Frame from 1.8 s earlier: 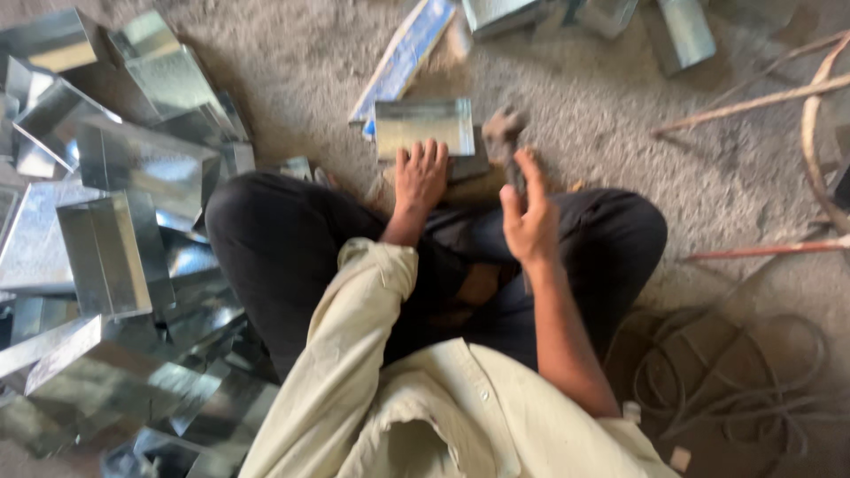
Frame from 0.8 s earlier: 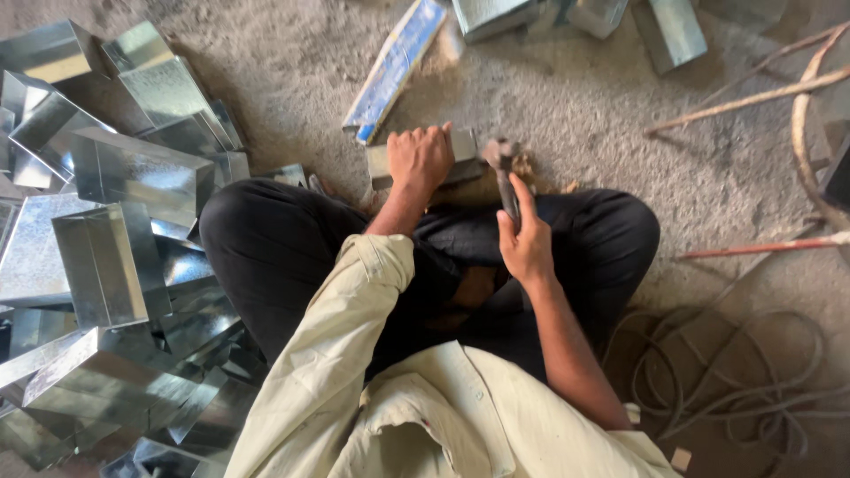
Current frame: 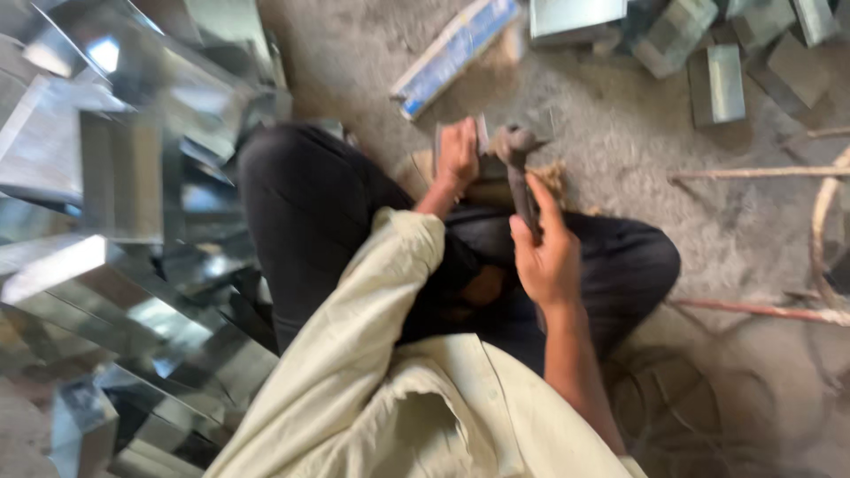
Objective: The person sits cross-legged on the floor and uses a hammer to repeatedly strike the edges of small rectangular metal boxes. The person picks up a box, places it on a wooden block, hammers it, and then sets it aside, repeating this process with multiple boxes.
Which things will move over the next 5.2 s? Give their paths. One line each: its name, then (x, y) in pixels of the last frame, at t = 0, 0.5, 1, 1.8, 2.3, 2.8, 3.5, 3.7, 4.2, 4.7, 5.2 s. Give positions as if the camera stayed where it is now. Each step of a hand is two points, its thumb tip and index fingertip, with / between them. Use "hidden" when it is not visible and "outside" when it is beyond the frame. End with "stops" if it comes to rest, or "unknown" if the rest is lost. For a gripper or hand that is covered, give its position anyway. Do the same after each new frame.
ball-peen hammer: (522, 189) (538, 191) (536, 209) (555, 184) (670, 185) (608, 164) (615, 141) (534, 134) (598, 146) (576, 178) (566, 181)
small rectangular sheet-metal box: (511, 135) (510, 138) (455, 114) (475, 180) (477, 150) (480, 148) (521, 135) (516, 129) (487, 132) (473, 154) (461, 123)
left hand: (467, 121)/(468, 138) (478, 125)/(472, 134) (490, 127)/(511, 98) (467, 153)/(493, 129) (498, 140)/(503, 130) (498, 139)/(500, 134) (483, 142)/(485, 116) (486, 142)/(488, 114) (497, 125)/(502, 114) (489, 115)/(497, 95) (495, 169)/(481, 150)
right hand: (523, 218)/(546, 179) (529, 220)/(549, 180) (527, 211)/(544, 183) (542, 206)/(568, 176) (630, 215)/(684, 191) (584, 196)/(618, 161) (582, 199)/(626, 154) (533, 159)/(549, 110) (581, 186)/(617, 140) (567, 183)/(589, 155) (552, 207)/(577, 181)

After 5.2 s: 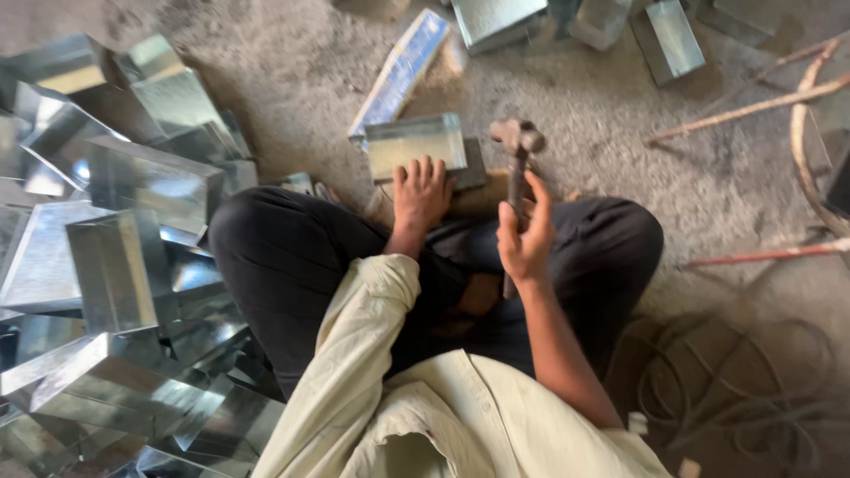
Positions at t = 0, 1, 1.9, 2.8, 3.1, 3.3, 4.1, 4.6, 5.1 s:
ball-peen hammer: (515, 179) (519, 188) (518, 203) (486, 185) (489, 200) (495, 202) stops
small rectangular sheet-metal box: (414, 146) (417, 159) (467, 141) (454, 129) (399, 152) (419, 161) hidden hidden hidden
small rectangular sheet-metal box: (116, 274) (116, 274) (116, 274) (116, 274) (116, 274) (116, 274) (116, 274) (148, 263) (177, 131)
left hand: (457, 181)/(440, 167) (452, 131)/(433, 151) (427, 141)/(425, 127) (423, 129)/(420, 142) (437, 144)/(427, 133) (408, 146)/(379, 130) (292, 100)/(252, 49) (193, 190)/(139, 193) (195, 160)/(185, 151)
right hand: (507, 207)/(526, 177) (512, 210)/(533, 177) (511, 233)/(532, 190) (478, 208)/(494, 173) (481, 202)/(496, 176) (484, 202)/(500, 182) (483, 202)/(503, 181) (487, 193)/(492, 189) (491, 192)/(494, 194)

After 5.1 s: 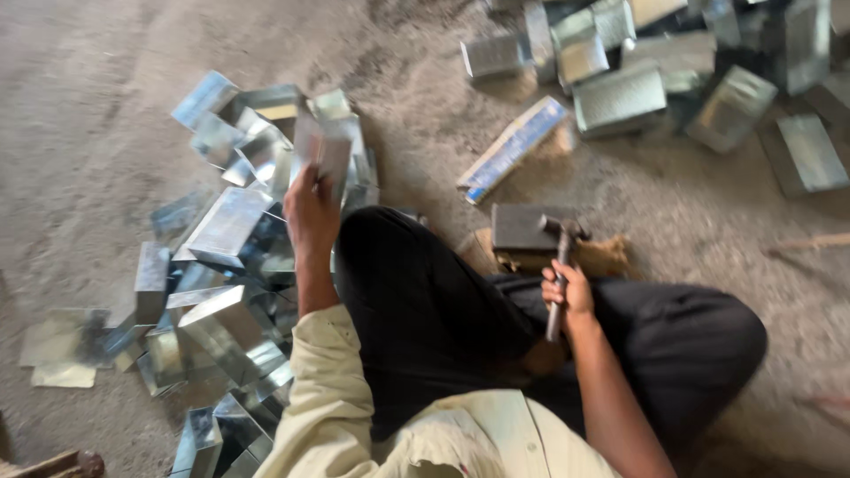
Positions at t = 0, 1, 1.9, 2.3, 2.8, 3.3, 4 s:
ball-peen hammer: (560, 266) (559, 240) (563, 221) (572, 225) (602, 177) (538, 193) (604, 201)
small rectangular sheet-metal box: (323, 157) (500, 229) (497, 204) (499, 203) (551, 201) (552, 200) (506, 204)
left hand: (326, 180)/(322, 173) (497, 213)/(519, 198) (522, 200)/(524, 193) (522, 202)/(528, 191) (527, 212)/(525, 189) (530, 212)/(525, 189) (534, 196)/(534, 189)
right hand: (555, 260)/(558, 264) (546, 264)/(569, 240) (556, 234)/(572, 214) (564, 242)/(580, 214) (578, 220)/(617, 186) (536, 218)/(544, 183) (592, 238)/(619, 205)

